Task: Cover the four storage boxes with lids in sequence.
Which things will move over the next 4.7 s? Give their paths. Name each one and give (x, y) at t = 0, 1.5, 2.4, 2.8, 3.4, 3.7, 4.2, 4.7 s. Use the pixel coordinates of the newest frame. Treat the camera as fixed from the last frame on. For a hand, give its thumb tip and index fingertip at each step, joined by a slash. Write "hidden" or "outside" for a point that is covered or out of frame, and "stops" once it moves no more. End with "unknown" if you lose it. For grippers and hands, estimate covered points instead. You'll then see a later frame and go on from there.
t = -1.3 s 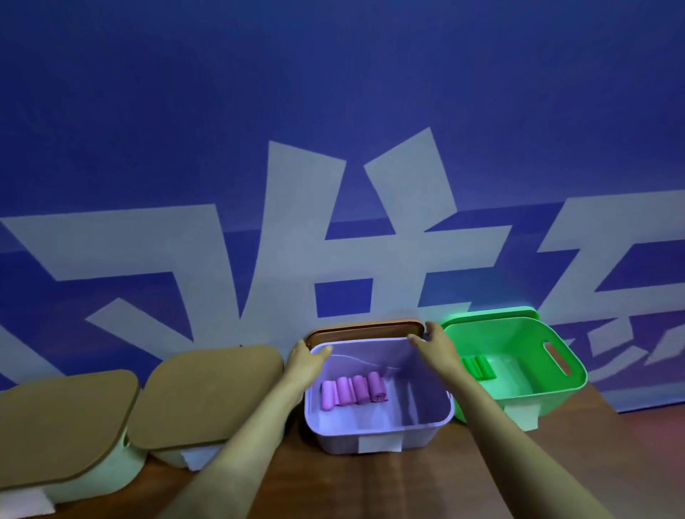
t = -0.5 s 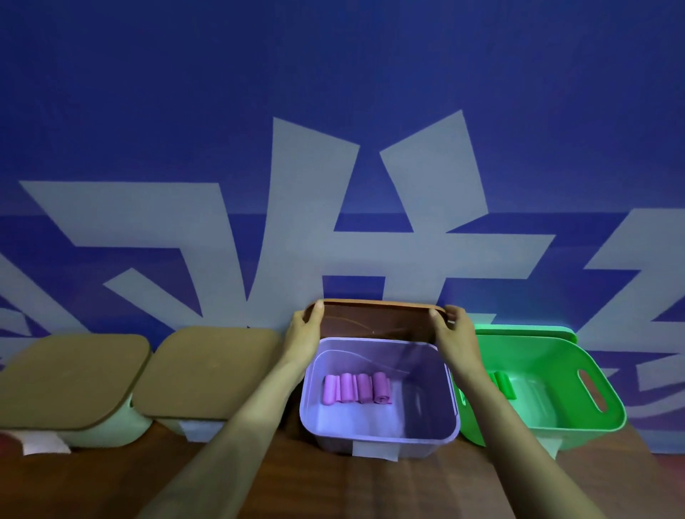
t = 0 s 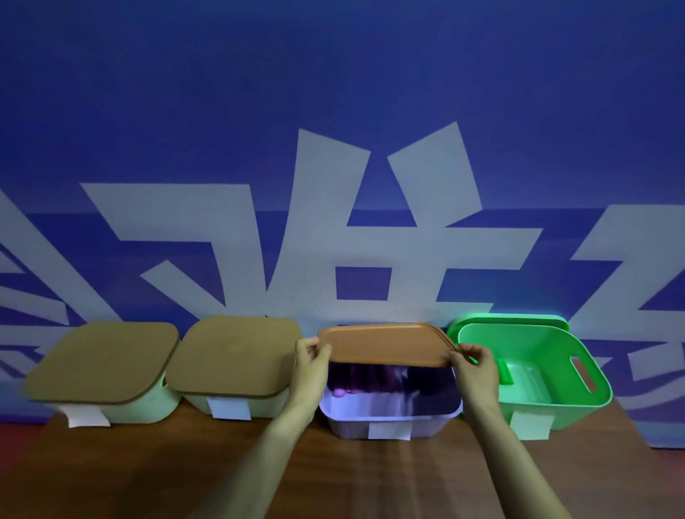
orange-brown ribbed lid: (385, 345) (378, 374) (380, 375) (379, 373) (377, 372) (380, 373) (379, 373) (371, 369)
left hand: (326, 345)/(322, 341) (333, 410)/(318, 375) (358, 405)/(331, 341) (369, 401)/(332, 339) (344, 333)/(318, 324) (346, 322)/(325, 329) (349, 321)/(323, 325) (379, 381)/(360, 362)
right hand: (450, 353)/(457, 346) (443, 409)/(452, 391) (431, 336)/(428, 354) (417, 330)/(420, 348) (421, 330)/(422, 351) (415, 324)/(425, 347) (416, 327)/(424, 349) (413, 344)/(423, 337)

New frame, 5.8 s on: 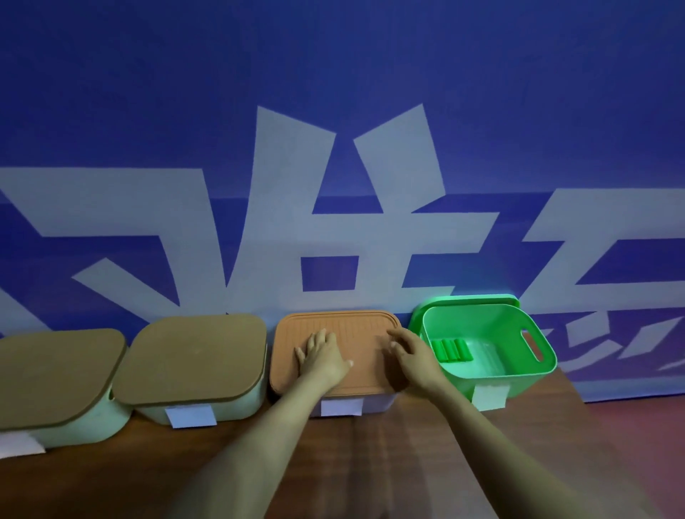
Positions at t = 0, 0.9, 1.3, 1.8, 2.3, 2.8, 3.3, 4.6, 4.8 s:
bright green lid: (467, 301) (471, 300) (485, 287) (501, 315) (497, 341) (495, 345) (491, 343) stops
left hand: (352, 356)/(333, 329) (443, 324)/(417, 309) (451, 306)/(427, 290) (467, 333)/(451, 317) (467, 376)/(443, 349) (456, 357)/(428, 335) (445, 332)/(433, 318) (474, 351)/(455, 330) (459, 346)/(452, 325)
right hand: (391, 343)/(387, 332) (498, 302)/(511, 308) (534, 277)/(537, 277) (563, 303)/(562, 306) (547, 353)/(557, 349) (539, 352)/(553, 346) (524, 317)/(532, 326) (501, 337)/(499, 325) (494, 335)/(497, 320)

